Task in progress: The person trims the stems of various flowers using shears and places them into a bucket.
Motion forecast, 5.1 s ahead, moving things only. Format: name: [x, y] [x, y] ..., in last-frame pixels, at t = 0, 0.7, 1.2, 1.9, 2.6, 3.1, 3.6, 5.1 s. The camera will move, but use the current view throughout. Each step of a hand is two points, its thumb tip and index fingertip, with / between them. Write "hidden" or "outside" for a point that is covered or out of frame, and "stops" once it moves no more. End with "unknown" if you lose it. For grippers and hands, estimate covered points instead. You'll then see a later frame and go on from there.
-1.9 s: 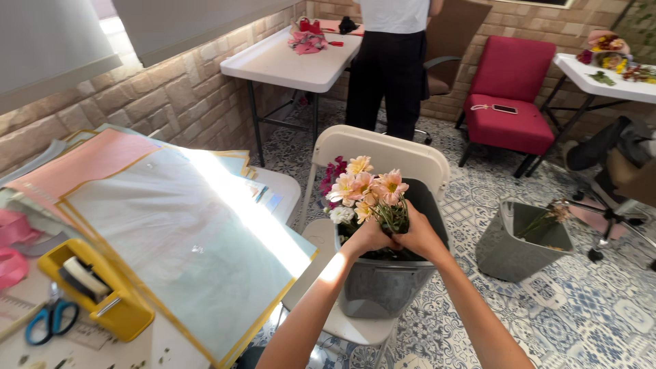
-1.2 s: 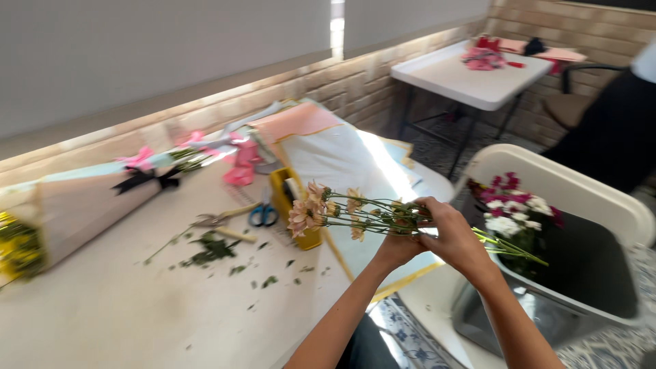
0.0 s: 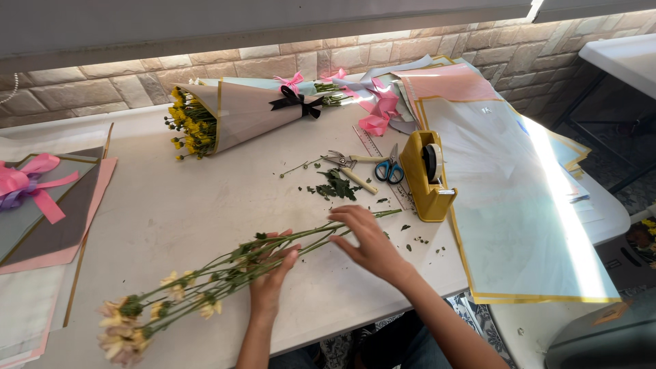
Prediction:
cream-handled pruning shears: [348, 166] [348, 166] [348, 166] [348, 166] [348, 166] [348, 166] [348, 166] [398, 180]
left hand: [295, 255]/[279, 236] [268, 255]/[279, 256] [360, 253]/[353, 244] [369, 228]/[366, 230] [367, 223]/[364, 223] [370, 228]/[367, 230] [375, 233]/[367, 237] [375, 226]/[365, 226]
right hand: [327, 240]/[327, 221] [392, 234]/[388, 233] [391, 233]/[384, 222] [383, 227]/[381, 227] [385, 230]/[385, 228] [390, 189]/[394, 184] [347, 172]/[359, 157] [427, 181]/[412, 186]

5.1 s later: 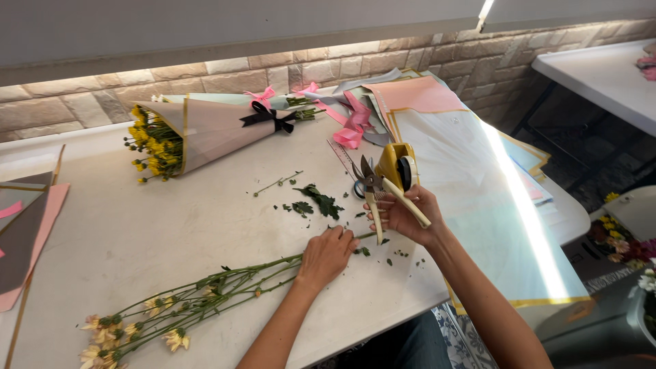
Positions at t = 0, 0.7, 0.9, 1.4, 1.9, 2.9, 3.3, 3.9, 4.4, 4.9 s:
peach chrysanthemum spray: [210, 294] [212, 291] [210, 290] [212, 290] [212, 290] [213, 292] [228, 285] [249, 274] [250, 277] [255, 276]
cream-handled pruning shears: [379, 193] [404, 255] [400, 254] [401, 253] [400, 253] [393, 253] [394, 244] [390, 242] [381, 243] [330, 256]
left hand: [359, 240]/[348, 240] [351, 231]/[341, 237] [352, 231]/[342, 239] [351, 230]/[343, 240] [350, 231]/[341, 241] [350, 233]/[341, 241] [369, 245]/[360, 249] [339, 268]/[333, 249] [247, 245]/[244, 249] [260, 253]/[258, 255]
right hand: [408, 194]/[394, 200] [399, 279]/[388, 262] [396, 275]/[384, 255] [396, 275]/[387, 259] [396, 276]/[384, 252] [393, 268]/[389, 247] [390, 264]/[404, 229] [388, 260]/[399, 226] [383, 262]/[390, 226] [339, 283]/[341, 242]

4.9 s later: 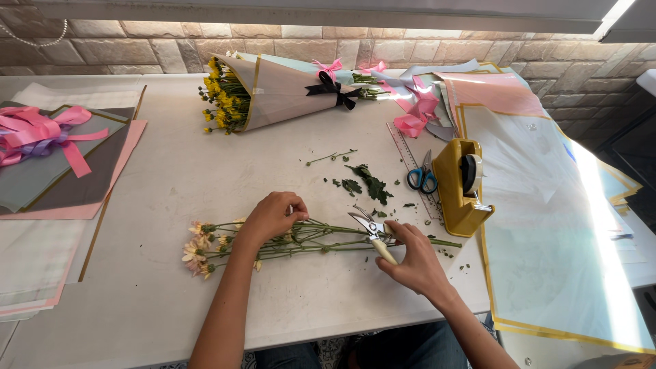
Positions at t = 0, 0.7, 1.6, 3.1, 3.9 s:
cream-handled pruning shears: [377, 235] [367, 233] [360, 242] [380, 218] [380, 217]
left hand: [306, 218]/[303, 219] [311, 219]/[315, 216] [323, 220]/[321, 220] [313, 196]/[317, 180] [306, 218]/[304, 217]
right hand: [378, 263]/[387, 225] [369, 262]/[375, 220] [371, 265]/[372, 225] [378, 240]/[388, 209] [374, 241]/[389, 205]

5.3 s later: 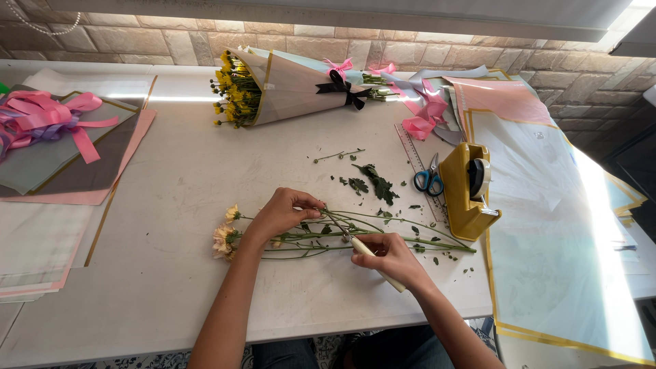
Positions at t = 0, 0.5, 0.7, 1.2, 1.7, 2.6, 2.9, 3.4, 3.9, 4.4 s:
peach chrysanthemum spray: [318, 236] [316, 235] [317, 236] [317, 234] [317, 234] [317, 233] [317, 233] [310, 235] [294, 216] [294, 219]
cream-handled pruning shears: [363, 248] [367, 245] [374, 238] [378, 229] [376, 228] [406, 198] [398, 186] [394, 185] [395, 190] [397, 185]
left hand: [321, 214]/[323, 207] [319, 222]/[333, 204] [319, 223]/[331, 211] [324, 218]/[335, 208] [324, 220]/[336, 208] [306, 190]/[307, 185] [329, 201]/[332, 199] [358, 248]/[369, 226] [329, 226]/[346, 212] [334, 237]/[346, 209]
right hand: [352, 263]/[354, 241] [361, 267]/[365, 240] [373, 260]/[377, 230] [374, 243]/[369, 226] [376, 244]/[369, 224] [399, 213]/[417, 188] [391, 201]/[412, 178] [385, 196]/[406, 175] [408, 184]/[408, 181] [400, 217]/[405, 206]

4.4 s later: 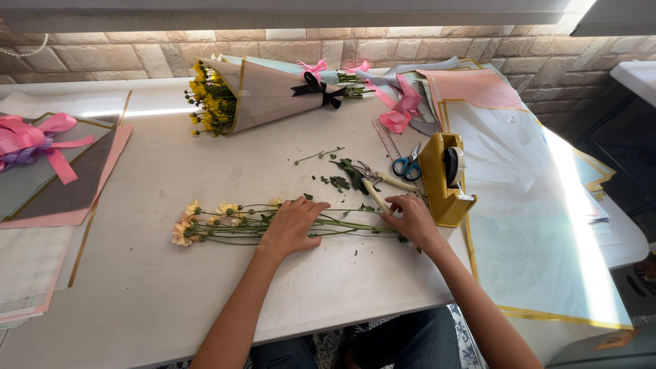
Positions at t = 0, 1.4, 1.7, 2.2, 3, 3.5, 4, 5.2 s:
peach chrysanthemum spray: [275, 223] [381, 237] stops
left hand: [318, 237]/[328, 209] [459, 250]/[461, 251] [612, 330]/[615, 328] outside outside outside outside outside
right hand: [381, 213]/[386, 201] [470, 245]/[465, 238] [628, 325]/[632, 314] outside outside outside outside outside

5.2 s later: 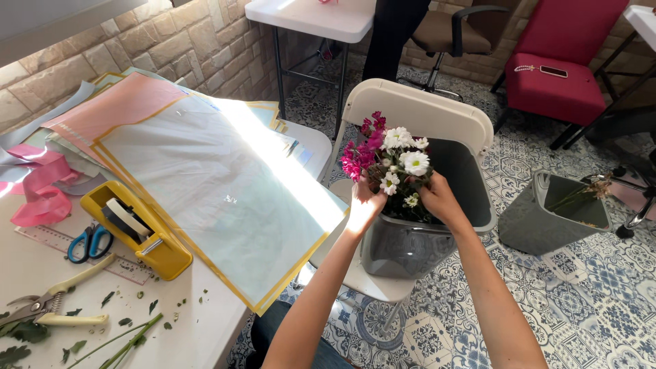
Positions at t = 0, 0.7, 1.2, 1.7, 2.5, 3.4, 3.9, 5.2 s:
white chrysanthemum spray: [404, 167] [436, 165] [372, 177] [231, 252] outside outside outside outside
cream-handled pruning shears: [56, 301] [56, 301] [56, 301] [56, 301] [56, 301] [51, 304] [62, 291] [176, 316]
left hand: [393, 183]/[373, 170] [406, 192]/[378, 162] [401, 220]/[363, 175] [227, 252]/[209, 232] outside outside outside outside
right hand: [414, 176]/[405, 167] [441, 173]/[430, 169] [395, 190]/[384, 161] [239, 252]/[201, 237] outside [89, 330]/[63, 280] [85, 313]/[89, 268] [197, 330]/[184, 327]

